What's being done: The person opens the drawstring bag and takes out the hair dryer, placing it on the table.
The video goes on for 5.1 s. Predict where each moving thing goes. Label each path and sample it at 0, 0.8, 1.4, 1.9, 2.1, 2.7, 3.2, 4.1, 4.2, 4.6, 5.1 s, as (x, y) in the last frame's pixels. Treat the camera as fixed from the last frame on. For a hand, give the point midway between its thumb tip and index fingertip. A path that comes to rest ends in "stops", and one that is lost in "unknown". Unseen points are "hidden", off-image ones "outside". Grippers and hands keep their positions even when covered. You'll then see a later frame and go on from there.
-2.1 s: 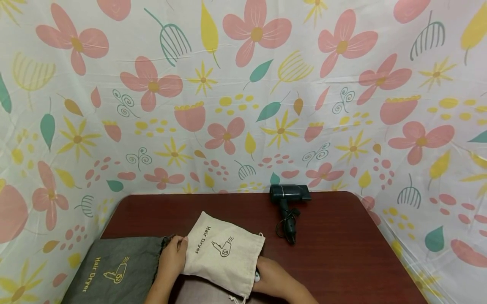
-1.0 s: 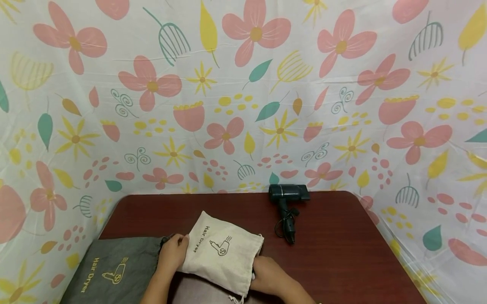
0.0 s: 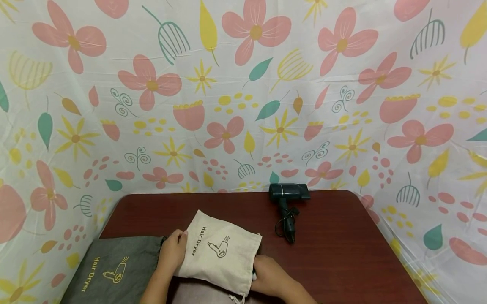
cream drawstring hair dryer bag: (219, 253) (216, 251) (214, 250) (213, 250) (212, 250) (211, 249) (209, 249) (206, 248) stops
white hair dryer with black cord: (254, 275) (253, 273) (252, 272) (252, 272) (252, 272) (251, 272) (249, 271) (246, 271) stops
left hand: (194, 236) (189, 235) (186, 234) (185, 234) (185, 234) (183, 233) (181, 233) (177, 233) stops
right hand: (246, 274) (246, 272) (252, 271) (255, 275) (255, 275) (255, 273) (257, 275) stops

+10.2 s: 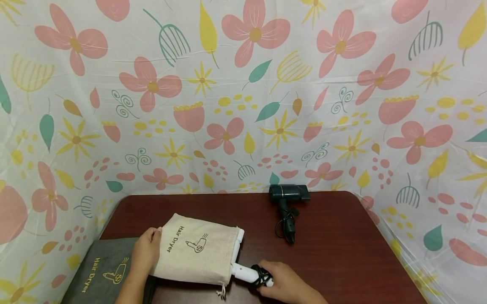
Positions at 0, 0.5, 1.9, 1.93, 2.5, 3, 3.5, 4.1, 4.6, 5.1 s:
left hand: (168, 232) (167, 230) (165, 230) (164, 230) (163, 230) (163, 230) (162, 229) stops

